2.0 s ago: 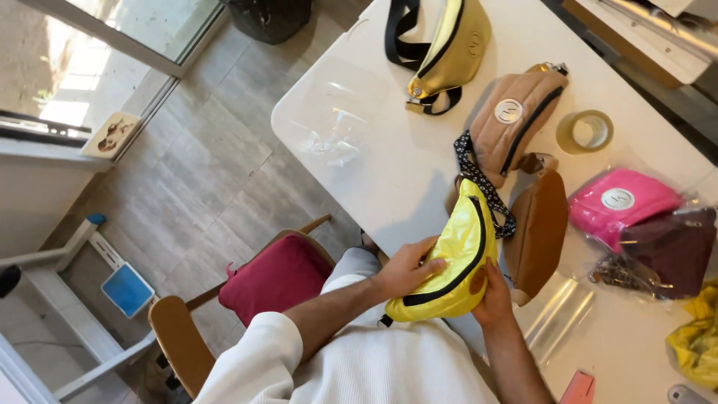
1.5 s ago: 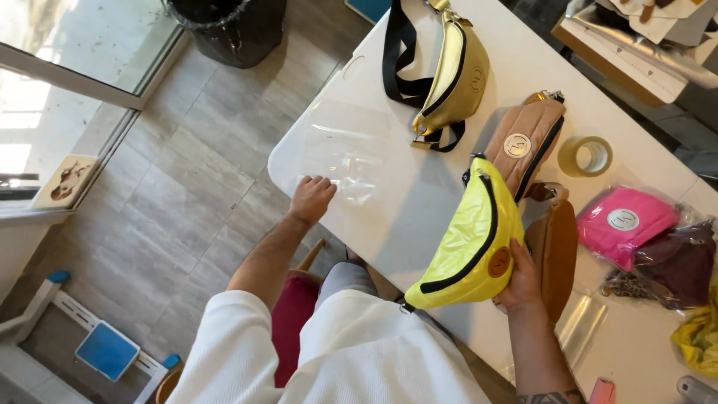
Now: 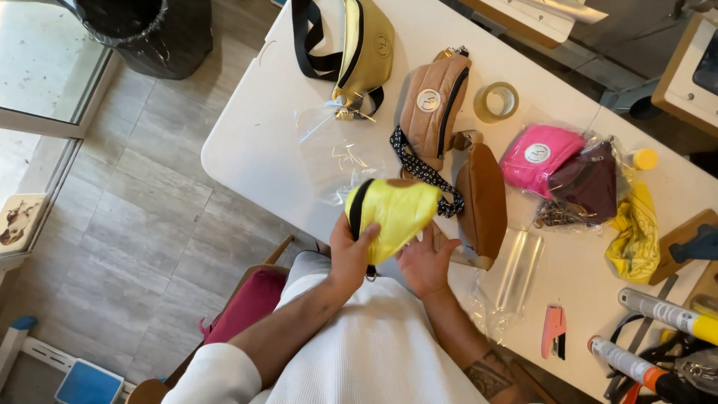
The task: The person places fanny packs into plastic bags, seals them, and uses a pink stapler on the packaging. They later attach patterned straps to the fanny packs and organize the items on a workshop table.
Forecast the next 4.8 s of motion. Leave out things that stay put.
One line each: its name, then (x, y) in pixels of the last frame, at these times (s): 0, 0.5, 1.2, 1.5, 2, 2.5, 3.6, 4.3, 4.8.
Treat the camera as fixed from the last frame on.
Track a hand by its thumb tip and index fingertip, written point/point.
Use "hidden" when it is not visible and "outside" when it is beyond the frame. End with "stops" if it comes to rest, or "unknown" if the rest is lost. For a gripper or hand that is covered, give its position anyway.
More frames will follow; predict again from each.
neon yellow fanny pack: (392, 217) (453, 216) (387, 247) (385, 234) (412, 232) (378, 250) (394, 238) (402, 248) (436, 270)
clear plastic bag: (341, 155) (341, 155) (345, 166) (371, 184) (385, 192) (383, 186) (379, 184) (388, 186) (388, 186)
left hand: (379, 227)/(367, 212) (398, 232)/(399, 216) (369, 205)/(370, 200) (367, 220)/(369, 221) (365, 195)/(362, 192) (392, 199)/(390, 198) (374, 226)/(371, 221) (389, 247)/(371, 220) (423, 267)/(418, 242)
right hand: (462, 237)/(423, 208) (448, 231)/(452, 218) (392, 276)/(394, 248) (390, 266)/(394, 240) (407, 256)/(415, 234) (390, 274)/(386, 254) (390, 249)/(399, 244) (400, 282)/(406, 257) (435, 276)/(442, 260)

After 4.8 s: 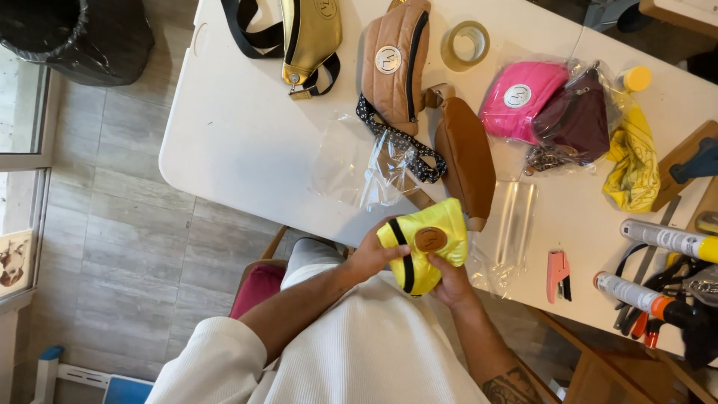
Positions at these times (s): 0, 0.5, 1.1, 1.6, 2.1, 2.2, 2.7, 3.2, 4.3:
neon yellow fanny pack: (425, 244) (426, 237) (392, 215) (377, 205) (372, 199) (363, 206) (348, 231) (351, 222) (331, 155)
clear plastic bag: (361, 164) (394, 163) (343, 165) (349, 156) (355, 162) (349, 171) (333, 206) (347, 198) (331, 167)
left hand: (410, 243)/(402, 217) (391, 187)/(399, 179) (369, 195)/(373, 190) (334, 198)/(335, 182) (350, 216)/(359, 197) (347, 209)/(355, 194) (349, 243)/(356, 239) (314, 216)/(316, 208) (288, 220)/(290, 203)
right hand: (425, 251)/(430, 232) (426, 242)/(422, 214) (384, 208)/(390, 173) (378, 202)/(394, 186) (386, 183)/(402, 183) (386, 189)/(389, 195) (362, 198)/(365, 204) (385, 230)/(397, 244) (366, 227)/(368, 222)

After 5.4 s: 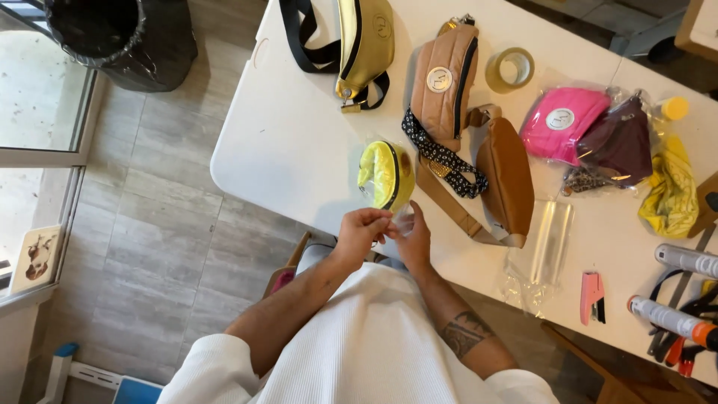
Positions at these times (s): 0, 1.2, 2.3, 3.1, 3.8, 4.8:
neon yellow fanny pack: (385, 175) (413, 203) (407, 239) (406, 244) (403, 232) (455, 238)
clear plastic bag: (386, 185) (423, 206) (416, 243) (409, 245) (404, 236) (457, 240)
left hand: (384, 223)/(390, 216) (397, 218)/(393, 218) (388, 245)/(375, 248) (376, 242)/(379, 240) (396, 247)/(389, 223) (451, 240)/(442, 244)
right hand: (394, 228)/(409, 209) (475, 211)/(476, 208) (456, 258)/(459, 270) (449, 267)/(439, 269) (426, 250)/(428, 249) (569, 303)/(599, 298)

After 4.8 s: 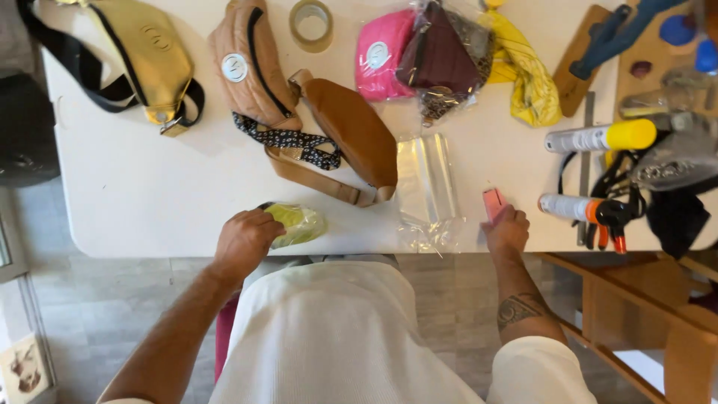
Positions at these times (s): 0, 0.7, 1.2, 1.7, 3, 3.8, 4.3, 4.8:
neon yellow fanny pack: (291, 223) (295, 225) (254, 228) (259, 227) (287, 222) (281, 225) (274, 225) (290, 224)
clear plastic bag: (294, 224) (303, 224) (262, 228) (265, 228) (295, 224) (288, 225) (280, 225) (301, 224)
pink stapler: (494, 206) (325, 229) (243, 251) (239, 257) (336, 219) (254, 261) (279, 256) (328, 274)
left hand: (285, 228)/(280, 235) (295, 220)/(290, 230) (293, 221)/(292, 231) (301, 223)/(300, 231) (301, 245)/(301, 245) (305, 238)/(304, 241) (300, 235)/(301, 243) (308, 240)/(306, 245)
right hand: (481, 226)/(506, 210) (364, 230)/(350, 205) (308, 220)/(302, 211) (302, 224)/(302, 219) (341, 220)/(353, 212) (328, 234)/(313, 225) (347, 243)/(333, 225) (356, 280)/(366, 254)

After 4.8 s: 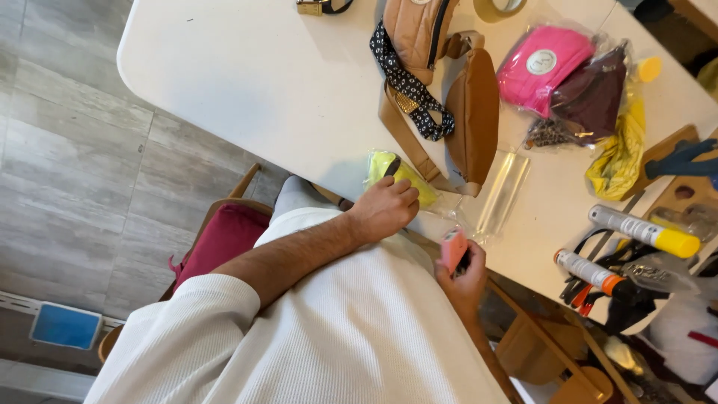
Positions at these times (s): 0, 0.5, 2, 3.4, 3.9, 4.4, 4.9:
neon yellow fanny pack: (399, 178) (420, 186) (424, 167) (404, 161) (403, 159) (404, 155) (408, 162)
clear plastic bag: (412, 185) (425, 191) (435, 178) (410, 171) (408, 167) (410, 163) (414, 174)
pink stapler: (453, 251) (466, 216) (407, 253) (384, 231) (384, 230) (385, 228) (481, 246)
left hand: (410, 203)/(407, 206) (405, 217)/(403, 197) (400, 210)/(397, 206) (370, 208)/(369, 200) (369, 210)/(358, 203) (369, 202)/(360, 197) (362, 186)/(362, 186)
right hand: (441, 261)/(462, 242) (446, 210)/(461, 203) (405, 263)/(397, 264) (383, 229)/(377, 241) (380, 224)/(374, 233) (382, 220)/(382, 216) (470, 260)/(487, 245)

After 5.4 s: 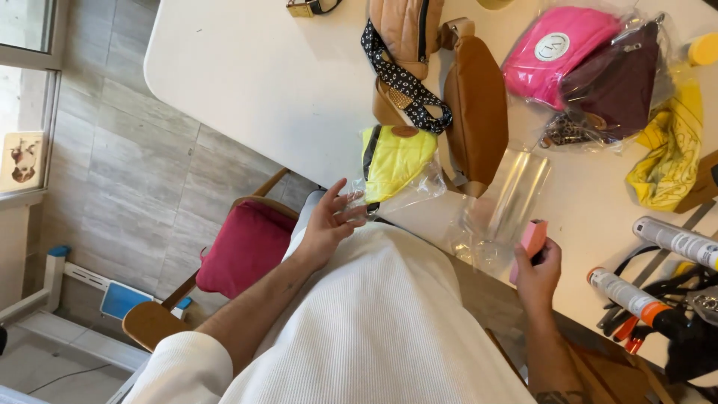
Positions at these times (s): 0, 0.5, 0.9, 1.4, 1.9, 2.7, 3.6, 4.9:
neon yellow fanny pack: (396, 160) (397, 143) (381, 138) (383, 144) (384, 153) (380, 157) (375, 160) (349, 155)
clear plastic bag: (402, 169) (403, 149) (389, 144) (388, 151) (396, 159) (392, 161) (386, 167) (360, 157)
pink stapler: (530, 247) (418, 219) (409, 194) (418, 190) (386, 253) (360, 236) (368, 237) (404, 227)
left hand: (357, 225)/(346, 181) (361, 186)/(357, 167) (348, 174)/(344, 174) (349, 184)/(341, 185) (363, 203)/(356, 194) (361, 207)/(353, 201) (360, 212)/(353, 206) (325, 187)/(319, 181)
right hand: (514, 245)/(539, 238) (420, 226)/(421, 196) (425, 202)/(415, 173) (435, 197)/(427, 172) (383, 245)/(379, 240) (350, 219)/(352, 231) (353, 222)/(359, 244) (391, 252)/(388, 231)

